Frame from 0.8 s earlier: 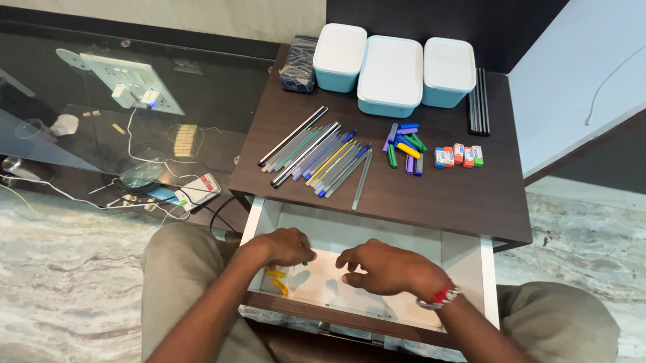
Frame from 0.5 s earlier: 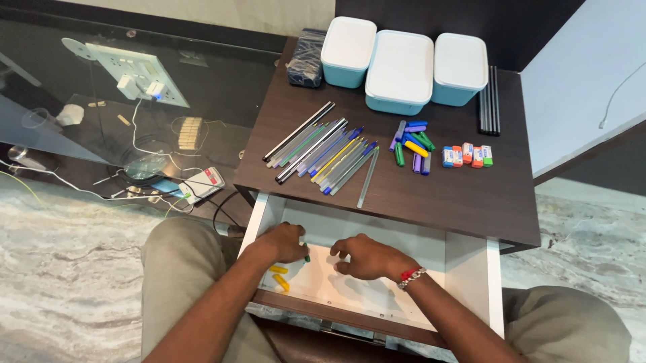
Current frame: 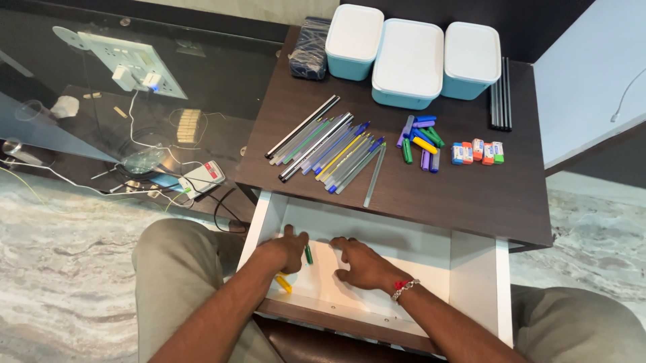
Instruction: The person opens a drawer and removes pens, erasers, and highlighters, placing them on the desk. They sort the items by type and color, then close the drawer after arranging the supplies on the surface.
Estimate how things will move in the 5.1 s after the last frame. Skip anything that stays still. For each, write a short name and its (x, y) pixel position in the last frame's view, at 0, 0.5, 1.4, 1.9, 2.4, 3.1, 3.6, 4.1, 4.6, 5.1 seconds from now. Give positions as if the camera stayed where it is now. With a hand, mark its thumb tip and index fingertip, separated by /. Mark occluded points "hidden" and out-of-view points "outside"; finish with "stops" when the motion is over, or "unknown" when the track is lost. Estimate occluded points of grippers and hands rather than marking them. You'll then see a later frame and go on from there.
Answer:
green pen cap: (309, 255) (315, 269) (314, 230) (318, 228) (321, 227) (323, 224) (323, 228) (317, 236) (331, 242) hidden
pair of yellow pen caps: (284, 283) (284, 283) (284, 283) (284, 283) (281, 272) (336, 276) (353, 261) (321, 232) (319, 236) hidden
left hand: (285, 268)/(304, 237) (304, 243)/(305, 239) (318, 201)/(333, 227) (317, 201)/(334, 224) (320, 203)/(339, 224) (316, 202)/(341, 218) (317, 198)/(338, 220) (322, 199)/(339, 230) (322, 201)/(338, 236) (298, 266)/(299, 264)
right hand: (339, 276)/(334, 243) (338, 294)/(311, 263) (342, 231)/(347, 222) (322, 278)/(333, 262) (287, 285)/(280, 268) (345, 290)/(344, 275) (358, 277)/(353, 265) (322, 241)/(318, 215) (315, 252)/(312, 216) (413, 278)/(423, 269)

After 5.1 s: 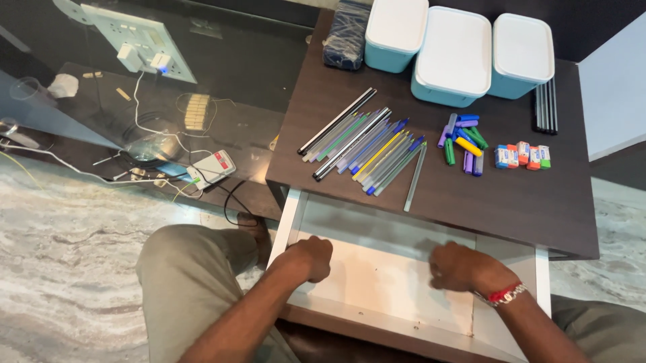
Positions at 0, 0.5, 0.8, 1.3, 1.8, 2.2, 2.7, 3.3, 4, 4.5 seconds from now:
white drawer with brown front: (409, 280) (409, 280) (409, 280) (404, 275) (403, 276) (401, 263) (406, 244) (408, 234) (413, 232) (437, 239)
pair of yellow pen caps: hidden hidden hidden (327, 279) (325, 274) (319, 241) (326, 224) (331, 225) (376, 215) (411, 207)
left hand: (311, 269)/(312, 266) (300, 292)/(297, 298) (325, 268)/(324, 269) (324, 326)/(312, 298) (319, 323)/(312, 289) (340, 283)/(324, 246) (350, 238)/(340, 206) (350, 219)/(330, 221) (361, 227)/(355, 223) (396, 179)/(413, 183)
right hand: (433, 285)/(442, 276) (436, 324)/(436, 324) (399, 298)/(386, 284) (449, 338)/(467, 307) (475, 335)/(479, 315) (460, 316)/(474, 275) (468, 266)/(482, 220) (469, 245)/(482, 230) (467, 238)/(486, 242) (534, 207)/(495, 181)

